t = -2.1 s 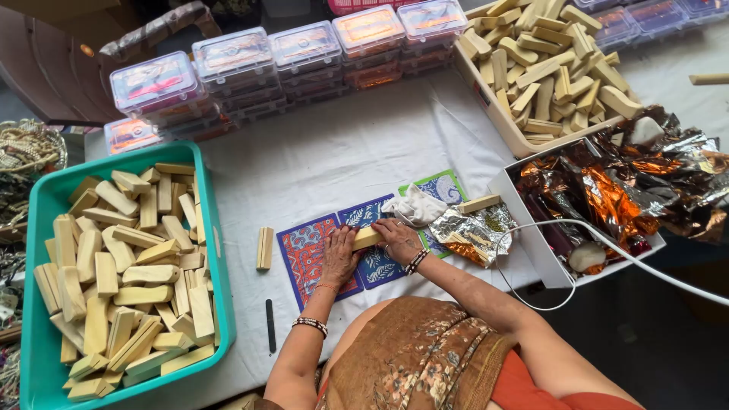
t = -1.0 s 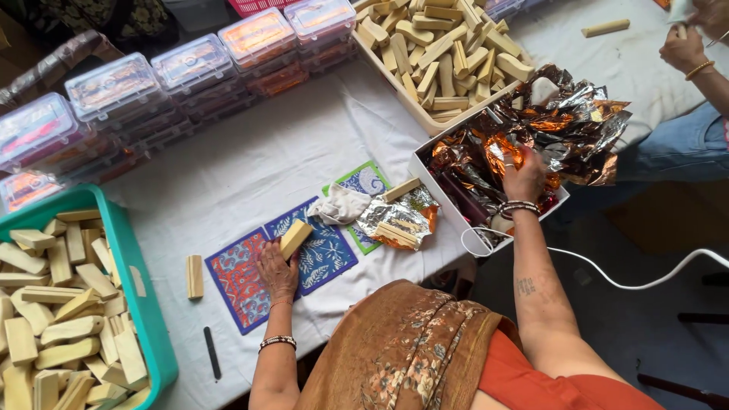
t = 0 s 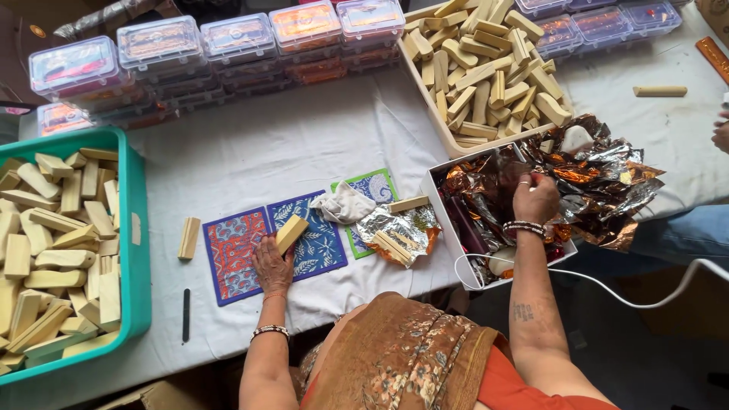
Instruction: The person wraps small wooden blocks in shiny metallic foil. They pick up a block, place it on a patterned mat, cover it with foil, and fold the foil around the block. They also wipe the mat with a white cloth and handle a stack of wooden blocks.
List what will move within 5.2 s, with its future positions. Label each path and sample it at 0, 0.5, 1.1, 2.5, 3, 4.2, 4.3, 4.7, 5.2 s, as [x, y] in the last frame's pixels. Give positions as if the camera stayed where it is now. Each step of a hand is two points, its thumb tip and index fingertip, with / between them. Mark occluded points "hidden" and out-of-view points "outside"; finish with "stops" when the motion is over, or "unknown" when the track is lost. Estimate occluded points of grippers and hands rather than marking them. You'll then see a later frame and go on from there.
small wooden block: [290, 233] [297, 238] [232, 222] [298, 253] [303, 254] [319, 234] [323, 229] [336, 219] [317, 196]
copper and silver foil sheet: [515, 177] [506, 156] [305, 215] [291, 226] [291, 226] [293, 227] [293, 227] [295, 224] [275, 209]
left hand: [292, 246]/[271, 235] [295, 253]/[277, 237] [234, 230]/[234, 228] [292, 267]/[282, 245] [295, 268]/[287, 247] [293, 262]/[292, 234] [291, 259]/[292, 233] [289, 250]/[289, 242] [277, 242]/[281, 246]
right hand: [523, 175]/[528, 178] [508, 158]/[509, 160] [320, 200]/[312, 197] [490, 154]/[431, 55] [351, 140]/[337, 130] [318, 245]/[327, 222] [321, 241]/[332, 222] [335, 227]/[340, 220] [314, 204]/[322, 192]

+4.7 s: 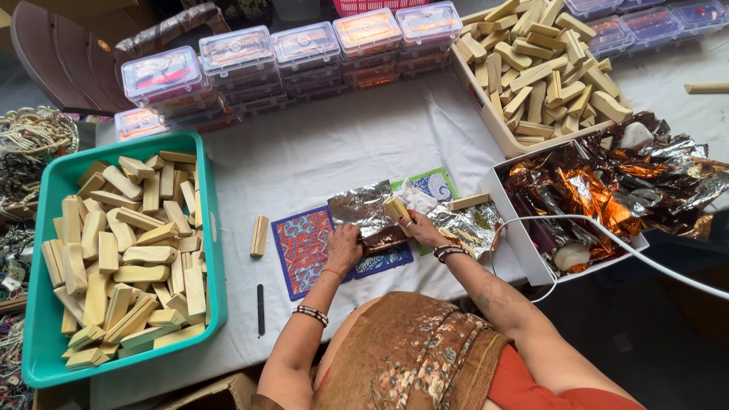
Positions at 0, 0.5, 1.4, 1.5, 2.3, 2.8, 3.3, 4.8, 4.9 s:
small wooden block: [398, 212] [390, 188] [383, 222] [381, 215] [369, 237] [363, 211] [352, 208] [351, 209] [359, 216]
copper and silver foil sheet: [366, 216] [353, 201] [342, 216] [342, 215] [345, 225] [346, 215] [345, 217] [348, 200] [349, 201]
left hand: [358, 242]/[358, 235] [354, 234]/[358, 237] [358, 252]/[353, 240] [363, 252]/[358, 243] [358, 255]/[358, 246] [361, 250]/[362, 230] [367, 260]/[372, 244] [378, 260]/[376, 234] [371, 257]/[369, 234]
right hand: [398, 219]/[400, 213] [390, 195]/[392, 184] [383, 232]/[388, 214] [382, 227]/[387, 208] [375, 253]/[372, 228] [368, 223]/[371, 199] [359, 220]/[359, 196] [356, 218]/[356, 197] [363, 224]/[360, 205]

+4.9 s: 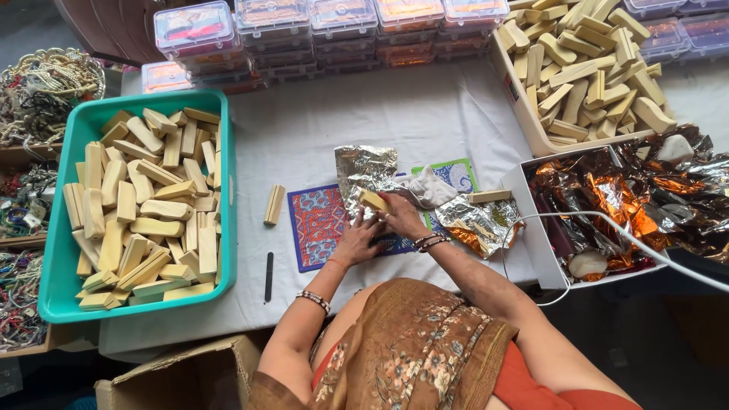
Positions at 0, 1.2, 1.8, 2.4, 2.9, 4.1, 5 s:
small wooden block: [375, 203] [371, 220] [376, 220] [376, 214] [375, 214] [382, 215] [377, 224]
copper and silver foil sheet: [367, 186] [365, 191] [365, 191] [363, 189] [360, 188] [363, 193] [363, 203]
left hand: [383, 245]/[383, 222] [370, 245]/[365, 221] [364, 230]/[365, 223] [363, 215]/[361, 211] [362, 206]/[359, 202] [372, 223]/[372, 205] [367, 235]/[368, 216]
right hand: [378, 211]/[378, 191] [381, 230]/[365, 210] [380, 229]/[371, 210] [382, 222]/[374, 209] [383, 212]/[380, 205] [405, 190]/[404, 185] [391, 232]/[380, 214]

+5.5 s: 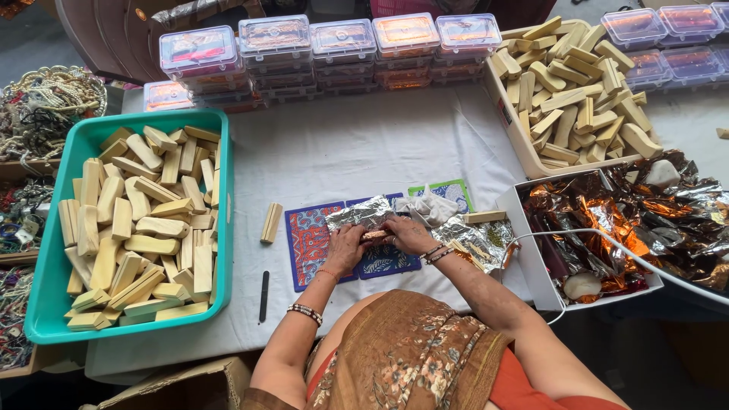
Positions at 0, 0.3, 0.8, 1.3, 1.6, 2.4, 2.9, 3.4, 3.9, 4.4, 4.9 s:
small wooden block: [375, 236] [376, 244] [376, 257] [373, 268] [374, 266] [403, 233] [385, 213] [386, 229] [446, 193] [378, 227] [373, 241]
copper and silver foil sheet: [363, 221] [363, 223] [363, 230] [368, 234] [368, 233] [368, 215] [366, 218] [354, 236] [371, 215] [381, 219] [378, 222]
crumpled white cloth: [429, 207] [429, 207] [429, 207] [429, 207] [429, 207] [429, 207] [429, 207] [429, 207] [450, 203] stops
left hand: [368, 244]/[365, 231] [366, 253]/[367, 238] [361, 266]/[368, 247] [367, 280]/[366, 242] [368, 279]/[371, 258] [368, 236]/[373, 233] [382, 258]/[384, 250] [367, 267]/[362, 248] [389, 244]/[384, 219] [383, 261]/[377, 237] [362, 273]/[365, 258]
right hand: [385, 240]/[382, 228] [389, 250]/[384, 236] [389, 259]/[380, 237] [390, 276]/[386, 260] [384, 279]/[377, 258] [398, 249]/[406, 233] [382, 223]/[391, 211] [386, 241]/[392, 223] [434, 197]/[446, 199] [378, 238]/[383, 218] [377, 257]/[375, 230]

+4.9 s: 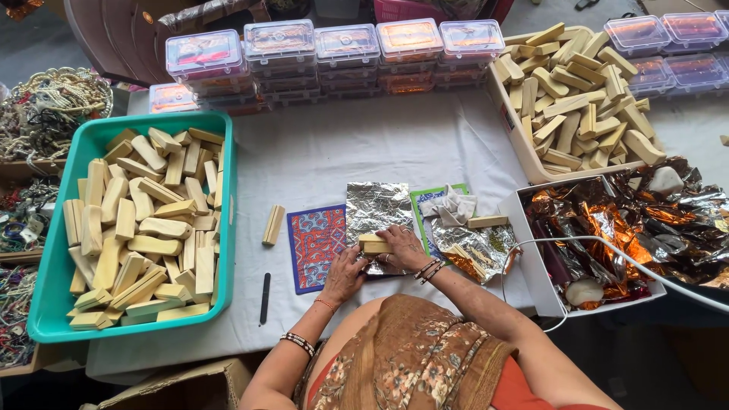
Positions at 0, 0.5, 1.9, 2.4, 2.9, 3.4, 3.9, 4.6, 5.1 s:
small wooden block: [375, 244] [375, 244] [377, 238] [381, 239] [387, 239] [390, 241] [382, 240] stops
left hand: [364, 275]/[366, 261] [366, 261]/[365, 255] [361, 230]/[357, 230] [362, 230]/[367, 217] [372, 248]/[379, 233] [371, 246]/[376, 234] [376, 248]/[378, 231] [371, 254]/[370, 231] [369, 253]/[369, 235]
right hand: [379, 260]/[377, 233] [377, 252]/[373, 234] [387, 228]/[391, 228] [386, 230]/[390, 227] [389, 230]/[397, 229] [412, 223]/[416, 216] [389, 253]/[383, 232] [389, 253]/[383, 235] [391, 247]/[384, 232]

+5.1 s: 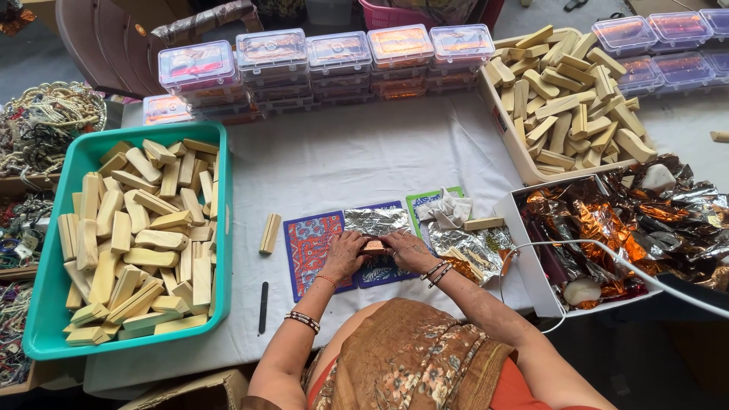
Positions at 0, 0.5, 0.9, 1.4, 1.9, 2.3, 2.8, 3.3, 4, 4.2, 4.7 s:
small wooden block: [375, 246] [375, 246] [377, 250] [378, 251] [377, 253] [378, 251] [374, 252] [375, 247] [376, 245] [375, 247] [372, 224]
copper and silver foil sheet: [377, 230] [377, 232] [376, 241] [378, 246] [377, 243] [378, 247] [374, 252] [375, 247] [376, 245] [375, 247] [372, 224]
left hand: [367, 257]/[366, 239] [368, 250]/[366, 239] [369, 251]/[364, 245] [370, 251]/[370, 242] [377, 262]/[374, 245] [370, 262]/[372, 244] [371, 257]/[368, 248] [367, 243]/[369, 233] [363, 255]/[371, 236] [367, 256]/[370, 237] [364, 227]/[337, 212]
right hand: [388, 251]/[380, 237] [394, 245]/[384, 236] [390, 246]/[388, 239] [385, 244]/[389, 241] [380, 255]/[380, 240] [387, 263]/[380, 241] [382, 257]/[382, 245] [389, 246]/[378, 232] [388, 258]/[379, 234] [387, 261]/[379, 237] [385, 232]/[386, 225]

